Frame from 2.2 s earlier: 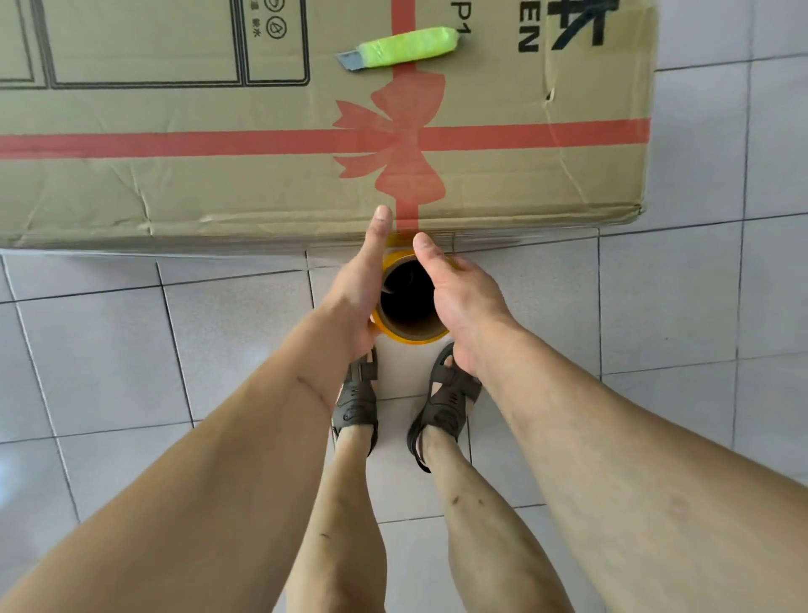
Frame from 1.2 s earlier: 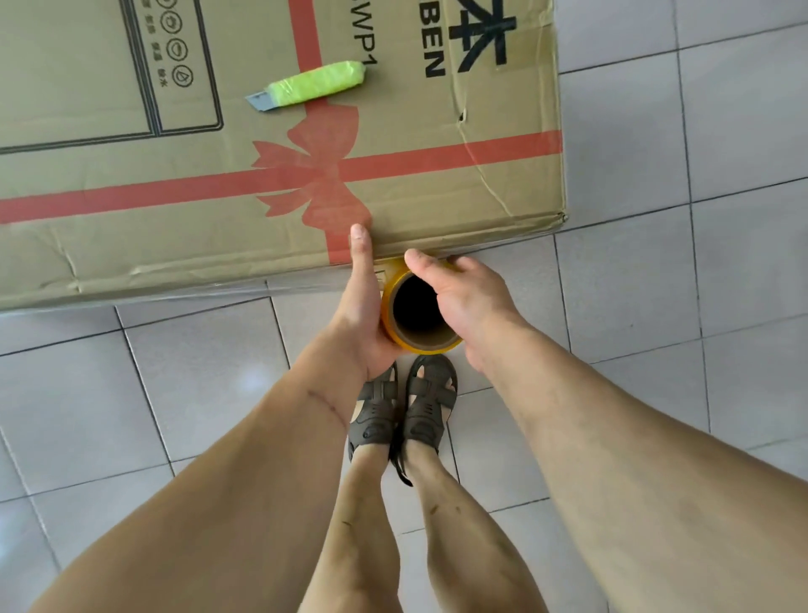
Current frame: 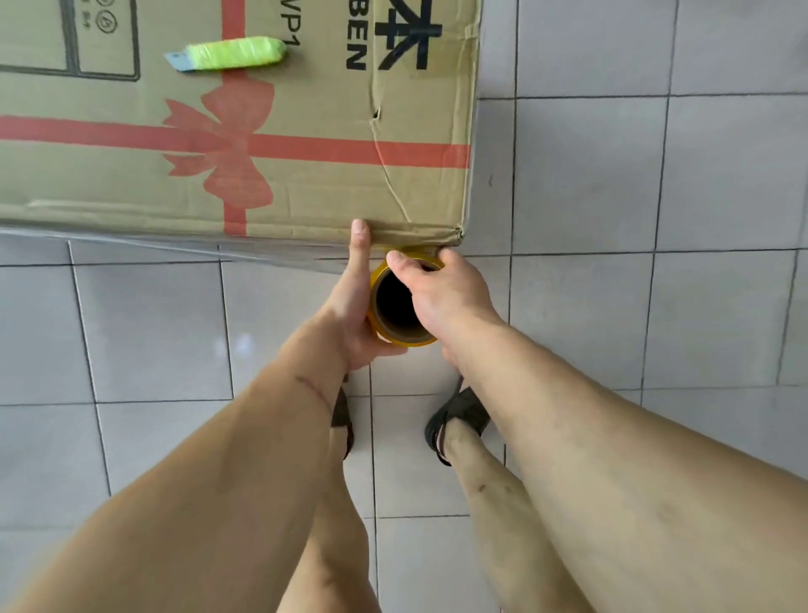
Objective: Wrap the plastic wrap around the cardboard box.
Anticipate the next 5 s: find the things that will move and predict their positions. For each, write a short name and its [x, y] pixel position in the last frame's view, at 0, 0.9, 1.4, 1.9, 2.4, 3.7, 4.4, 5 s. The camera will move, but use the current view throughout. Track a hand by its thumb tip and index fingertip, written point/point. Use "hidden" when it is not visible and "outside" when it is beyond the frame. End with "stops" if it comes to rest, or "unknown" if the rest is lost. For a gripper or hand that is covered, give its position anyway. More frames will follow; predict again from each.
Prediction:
yellow roll of plastic wrap: [405, 301] [469, 299] [497, 282] [534, 244] [536, 210] [544, 187] [551, 138] [533, 92]
left hand: [362, 209]/[419, 276] [430, 204]/[449, 271] [433, 197]/[468, 245] [439, 187]/[464, 231] [420, 198]/[421, 235] [457, 183]/[488, 204] [454, 147]/[524, 134] [449, 63]/[494, 92]
right hand: [391, 240]/[424, 252] [439, 245]/[476, 240] [484, 224]/[498, 227] [485, 208]/[499, 191] [474, 197]/[485, 182] [509, 140]/[501, 160] [498, 99]/[494, 107] [497, 38]/[496, 80]

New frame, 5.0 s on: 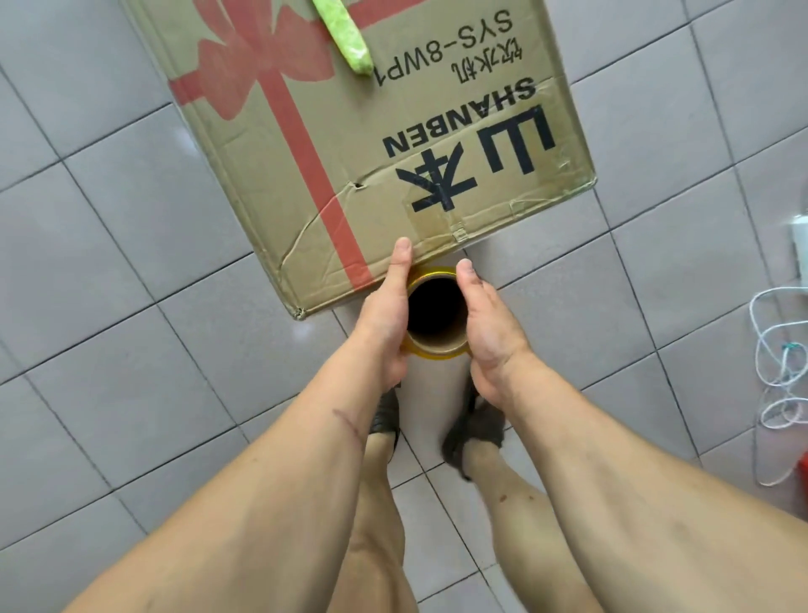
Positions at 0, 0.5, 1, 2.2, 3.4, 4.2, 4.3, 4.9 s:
yellow roll of plastic wrap: [437, 312] [474, 304] [517, 304] [603, 250] [650, 181] [646, 125] [637, 115] [649, 89]
left hand: [414, 231]/[434, 279] [442, 215]/[473, 267] [459, 222]/[517, 281] [562, 158]/[567, 226] [580, 150]/[590, 171] [563, 179]/[567, 137] [561, 190]/[559, 134] [581, 171]/[540, 182]
right hand: [453, 261]/[443, 276] [488, 245]/[473, 263] [521, 239]/[516, 254] [599, 189]/[573, 208] [640, 136]/[609, 151] [617, 106]/[581, 104] [613, 108]/[570, 101] [629, 96]/[569, 99]

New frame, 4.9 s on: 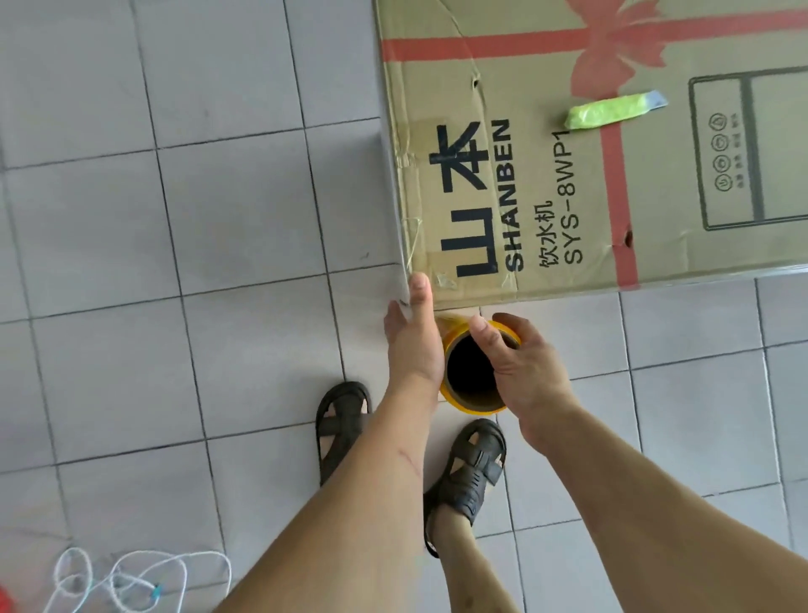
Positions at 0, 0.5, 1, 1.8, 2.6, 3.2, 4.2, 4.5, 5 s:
yellow roll of plastic wrap: [475, 364] [471, 361] [468, 361] [507, 361] [555, 342] [604, 345] [652, 331] [694, 339] [733, 326]
left hand: [422, 256]/[421, 284] [392, 270]/[449, 288] [386, 259]/[428, 270] [477, 275]/[507, 336] [527, 259]/[557, 322] [583, 266]/[595, 316] [657, 257]/[631, 301] [686, 239]/[679, 307] [726, 231]/[696, 300]
right hand: [476, 311]/[487, 307] [474, 309]/[489, 302] [476, 314]/[482, 300] [536, 308]/[526, 309] [595, 296]/[580, 310] [646, 291]/[627, 300] [722, 281]/[673, 300] [747, 281]/[711, 294] [791, 279]/[743, 287]

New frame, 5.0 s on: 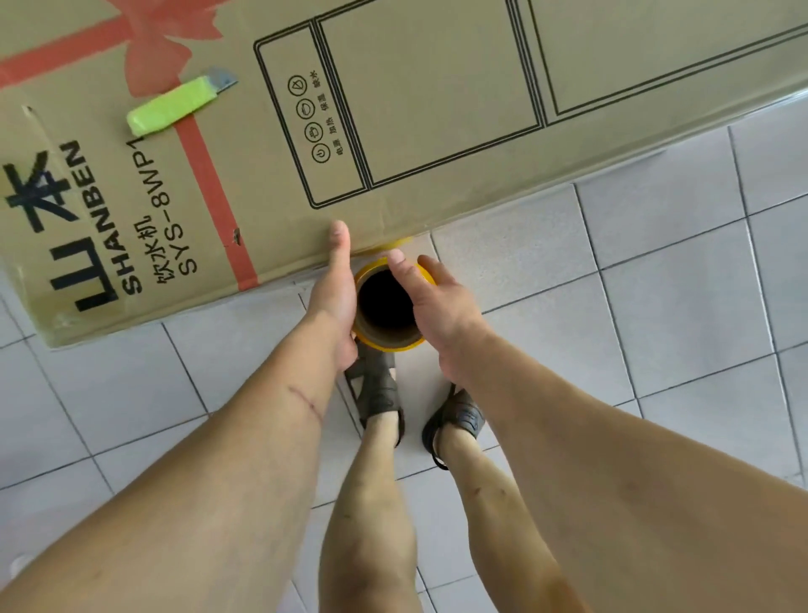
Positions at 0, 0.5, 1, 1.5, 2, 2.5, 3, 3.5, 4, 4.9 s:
yellow roll of plastic wrap: [389, 301] [421, 291] [451, 281] [486, 277] [515, 268] [541, 249] [578, 237] [608, 235] [646, 223] [721, 192]
left hand: [335, 211]/[394, 270] [366, 207]/[431, 258] [397, 203]/[466, 251] [429, 198]/[490, 247] [470, 193]/[504, 243] [509, 153]/[501, 225] [526, 158]/[553, 217] [537, 161]/[583, 219] [570, 148]/[626, 209] [667, 114]/[682, 173]
right hand: [386, 254]/[413, 254] [422, 226]/[435, 241] [461, 224]/[478, 237] [491, 215]/[508, 216] [526, 206]/[542, 211] [574, 197]/[574, 208] [616, 163]/[598, 192] [631, 167]/[615, 183] [674, 146]/[649, 173] [732, 119]/[711, 130]

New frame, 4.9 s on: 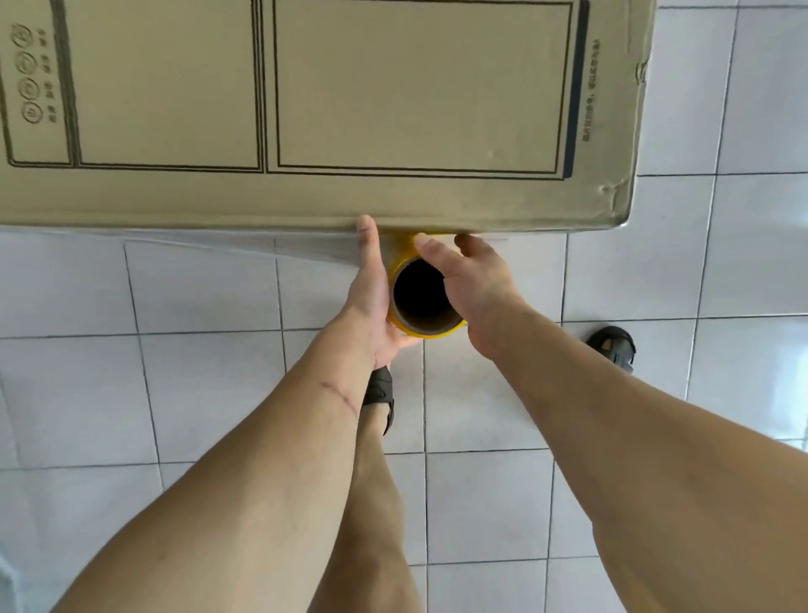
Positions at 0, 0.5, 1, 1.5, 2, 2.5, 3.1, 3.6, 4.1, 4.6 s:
yellow roll of plastic wrap: [425, 292] [455, 290] [489, 290] [539, 291] [586, 292] [634, 270] [665, 261] [685, 217] [708, 194] [712, 154]
left hand: [367, 205]/[425, 264] [442, 198]/[449, 254] [462, 195]/[478, 256] [501, 202]/[535, 262] [551, 199]/[577, 260] [604, 189]/[568, 247] [604, 184]/[610, 228] [597, 196]/[636, 187] [625, 179]/[620, 187] [629, 131]/[628, 138]
right hand: [422, 231]/[447, 235] [461, 229]/[478, 243] [511, 219]/[496, 252] [556, 226]/[547, 245] [611, 233]/[600, 236] [649, 211]/[636, 208] [676, 196]/[643, 225] [667, 160]/[639, 171] [679, 150]/[647, 146] [684, 106]/[653, 116]

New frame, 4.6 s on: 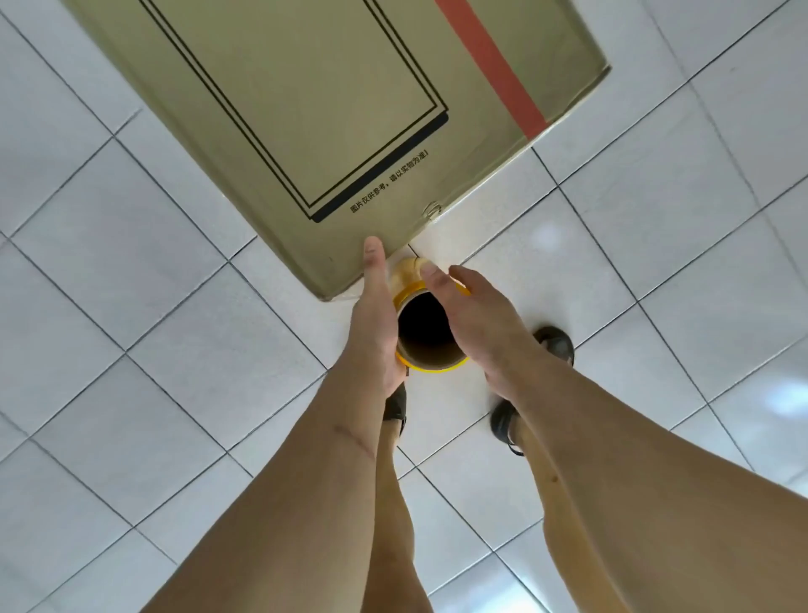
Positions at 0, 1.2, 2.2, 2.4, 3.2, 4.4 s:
yellow roll of plastic wrap: [429, 324] [513, 263] [572, 192] [609, 185] [669, 127] [692, 2]
left hand: [371, 232]/[421, 263] [431, 185]/[467, 244] [502, 123]/[529, 163] [535, 118]/[575, 171] [591, 42]/[585, 142] [590, 47]/[630, 23]
right hand: [423, 261]/[441, 264] [503, 197]/[522, 199] [584, 105]/[557, 147] [597, 98]/[586, 138] [637, 61]/[622, 61] outside

